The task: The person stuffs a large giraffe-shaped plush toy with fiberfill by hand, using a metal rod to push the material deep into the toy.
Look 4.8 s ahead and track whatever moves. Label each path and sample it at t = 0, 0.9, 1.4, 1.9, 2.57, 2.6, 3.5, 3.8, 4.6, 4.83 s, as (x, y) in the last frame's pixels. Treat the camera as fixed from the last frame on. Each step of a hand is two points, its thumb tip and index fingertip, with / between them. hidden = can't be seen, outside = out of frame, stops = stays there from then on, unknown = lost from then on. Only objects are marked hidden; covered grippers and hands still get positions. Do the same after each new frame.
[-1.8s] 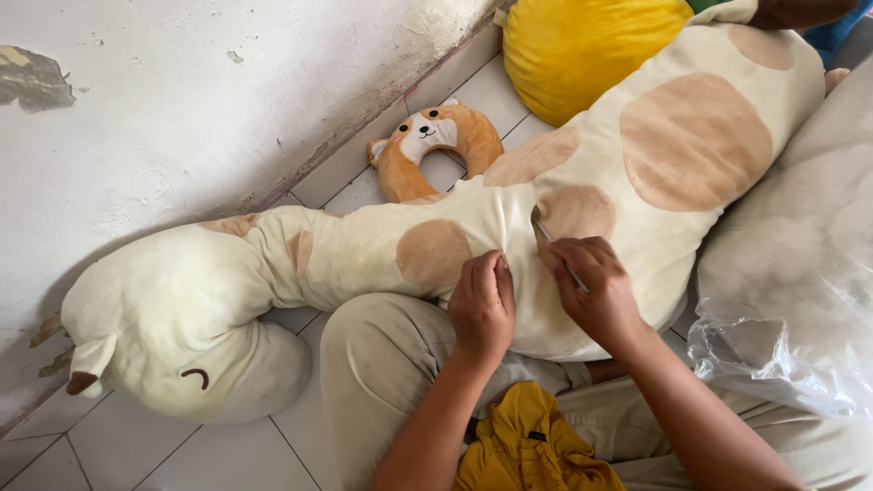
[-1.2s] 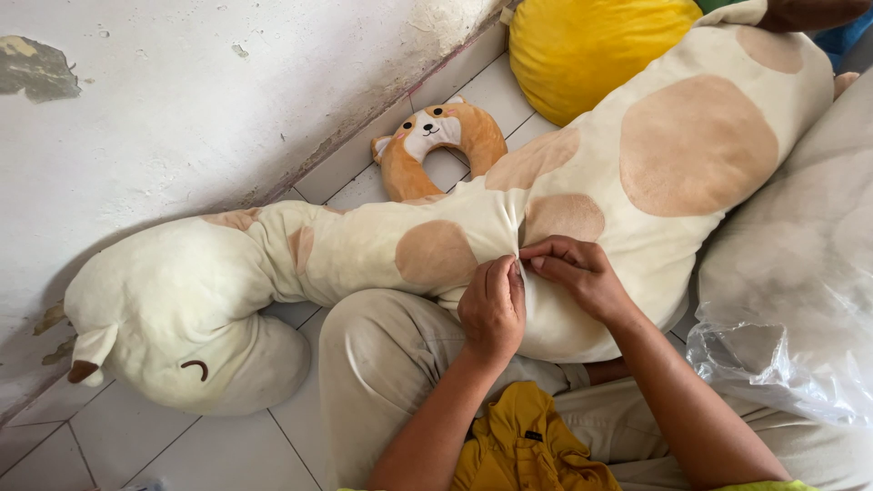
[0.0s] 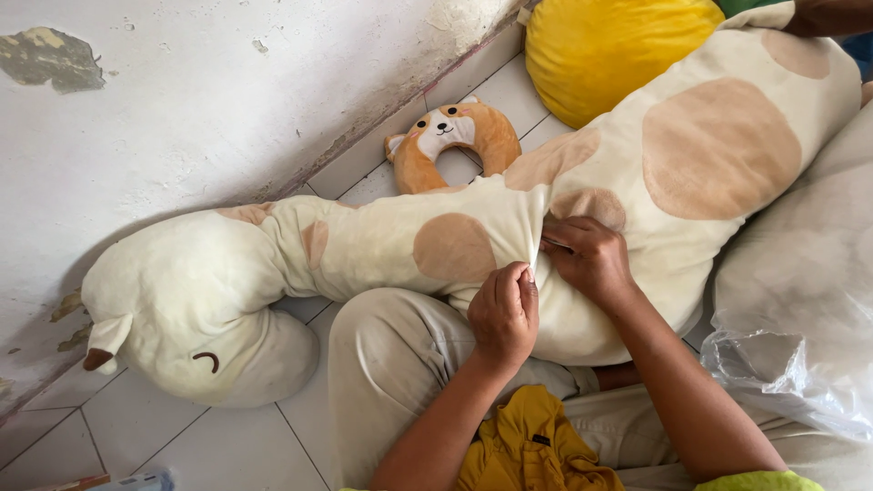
thin metal rod: (557, 245) (585, 250) (574, 256) (584, 254) (576, 261) (576, 261) (571, 250) (571, 250) (580, 262) (579, 259)
left hand: (526, 270)/(526, 262) (490, 248)/(490, 245) (495, 253)/(496, 247) (499, 252)/(500, 247) (538, 271)/(540, 264) (538, 271)/(540, 264) (510, 259)/(509, 253) (517, 266)/(518, 262) (493, 253)/(494, 249) (490, 255)/(493, 251)
right hand: (539, 240)/(539, 232) (580, 248)/(573, 244) (564, 251)/(553, 261) (580, 249)/(572, 248) (553, 256)/(544, 261) (553, 257)/(543, 262) (555, 248)/(543, 245) (556, 245)/(543, 244) (562, 258)/(556, 271) (569, 257)/(560, 263)

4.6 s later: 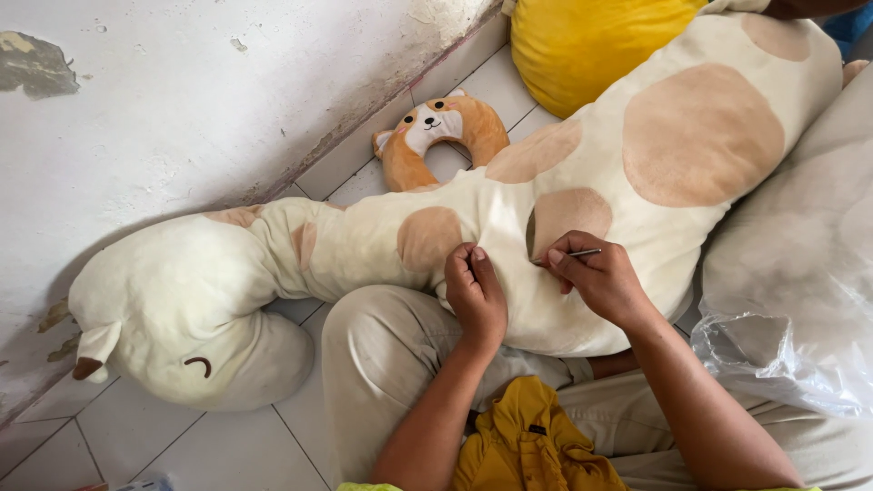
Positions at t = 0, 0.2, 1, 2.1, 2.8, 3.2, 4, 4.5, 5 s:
thin metal rod: (566, 255) (565, 252) (588, 233) (578, 230) (555, 251) (569, 238) (583, 232) (560, 250) (648, 226)
left hand: (479, 250)/(481, 246) (476, 251)/(479, 247) (469, 249)/(470, 244) (469, 249)/(471, 244) (477, 252)/(480, 248) (473, 249)/(474, 246) (475, 252)/(478, 247) (480, 251)/(483, 248) (486, 243)/(472, 223)
right hand: (548, 251)/(543, 265) (555, 251)/(547, 257) (579, 231)/(568, 236) (568, 228)/(564, 228) (548, 244)/(538, 253) (557, 235)/(553, 232) (582, 231)/(575, 230) (549, 247)/(536, 249) (710, 213)/(681, 225)

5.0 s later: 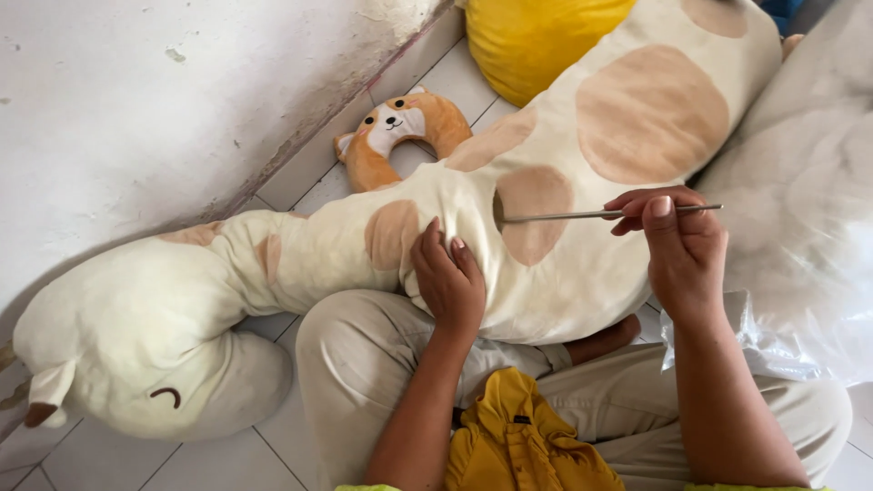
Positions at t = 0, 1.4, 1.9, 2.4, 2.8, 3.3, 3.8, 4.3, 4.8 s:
thin metal rod: (611, 214) (536, 257) (541, 244) (548, 235) (541, 238) (542, 244) (540, 243) (539, 242) (561, 226)
left hand: (458, 242)/(442, 222) (481, 238)/(481, 236) stops
right hand: (667, 198)/(642, 211) (519, 244)/(524, 240) (535, 241)/(534, 245) (543, 233)/(543, 240) (541, 232)/(538, 243) (542, 240)/(533, 248) (534, 240)/(531, 244) (533, 236)/(533, 239) (580, 223)/(569, 228)

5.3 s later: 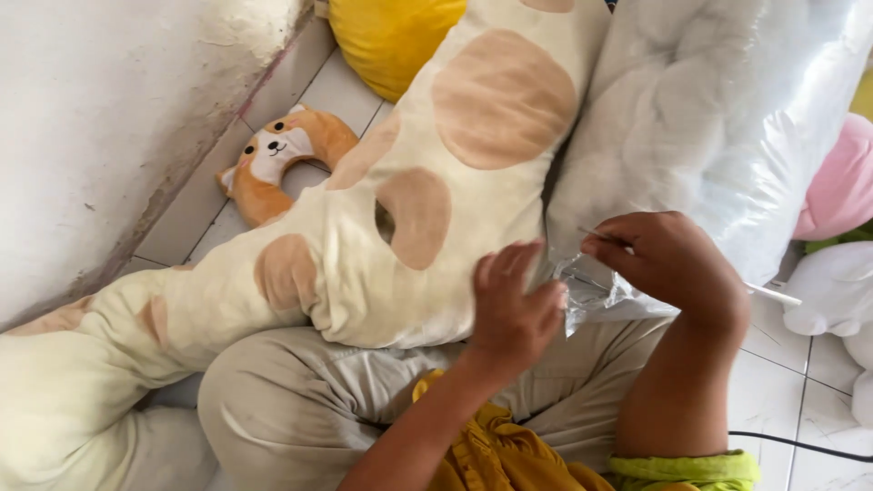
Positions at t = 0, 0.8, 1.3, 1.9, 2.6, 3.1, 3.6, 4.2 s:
thin metal rod: (689, 265) (708, 262) (690, 259) (699, 259) (671, 272) (506, 261) (478, 283) (476, 289)
small tuft of white fiberfill: hidden hidden hidden hidden (566, 249) (424, 238) (418, 245) (429, 246)
left hand: (552, 291)/(550, 281) (604, 225)/(598, 234) (575, 230)/(578, 224) (596, 222)/(588, 226) (555, 262)/(554, 258) (424, 255)/(407, 221) (412, 248)/(405, 235) (440, 266)/(429, 239)
right hand: (596, 248)/(603, 244) (623, 231)/(623, 229) (595, 239)/(604, 223) (613, 232)/(609, 242) (592, 236)/(577, 232) (440, 238)/(442, 226) (434, 246)/(419, 233) (429, 247)/(437, 246)

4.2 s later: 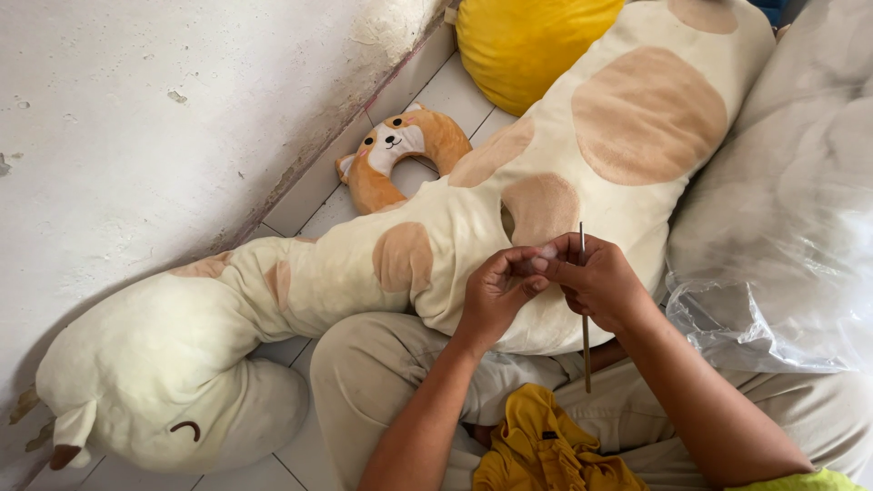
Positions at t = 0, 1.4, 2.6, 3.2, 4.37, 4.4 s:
thin metal rod: (584, 308) (588, 300) (574, 280) (575, 261) (553, 284) (553, 284)
small tuft of white fiberfill: (540, 259) (534, 261) (528, 259) (531, 266) (521, 259) (521, 259)
left hand: (550, 281)/(541, 253) (527, 263)/(533, 254) (521, 260)/(515, 240) (528, 266)/(512, 236) (520, 255)/(524, 258) (520, 255)/(523, 257)
right hand: (540, 261)/(547, 261) (539, 265)/(544, 261) (545, 279)/(536, 269) (534, 273)/(531, 261) (539, 280)/(524, 262) (539, 278)/(524, 262)

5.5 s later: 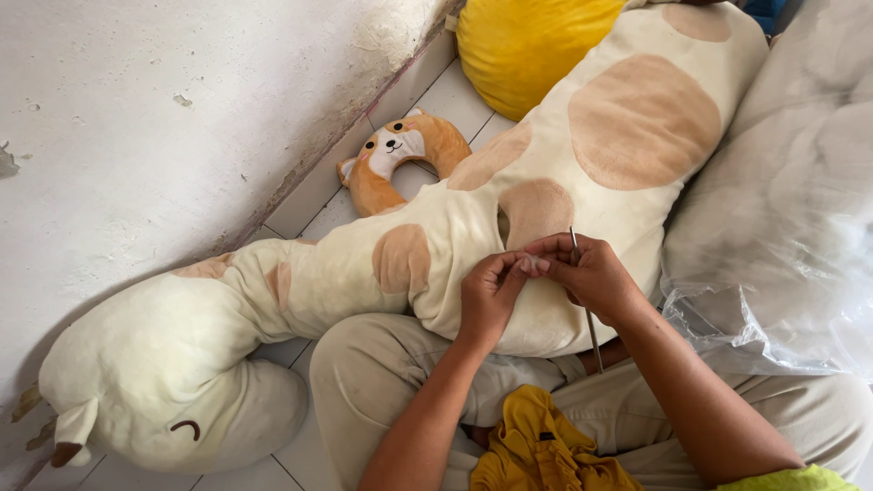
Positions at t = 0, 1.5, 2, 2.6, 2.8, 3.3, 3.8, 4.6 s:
thin metal rod: (587, 300) (589, 298) (581, 290) (580, 242) (582, 243) (576, 243) stops
small tuft of white fiberfill: (532, 263) (521, 260) (508, 245) (495, 231) (495, 232) hidden hidden hidden
left hand: (531, 263)/(536, 262) (519, 256)/(525, 257) (507, 250)/(516, 252) (500, 266)/(489, 235) (503, 267)/(491, 238) (503, 269)/(493, 240) stops
right hand: (540, 264)/(532, 253) (527, 265)/(533, 267) (517, 257)/(519, 261) (510, 223)/(509, 224) (508, 228)/(508, 226) (497, 238)/(510, 218) (650, 253)/(623, 248) (564, 242)/(563, 240)

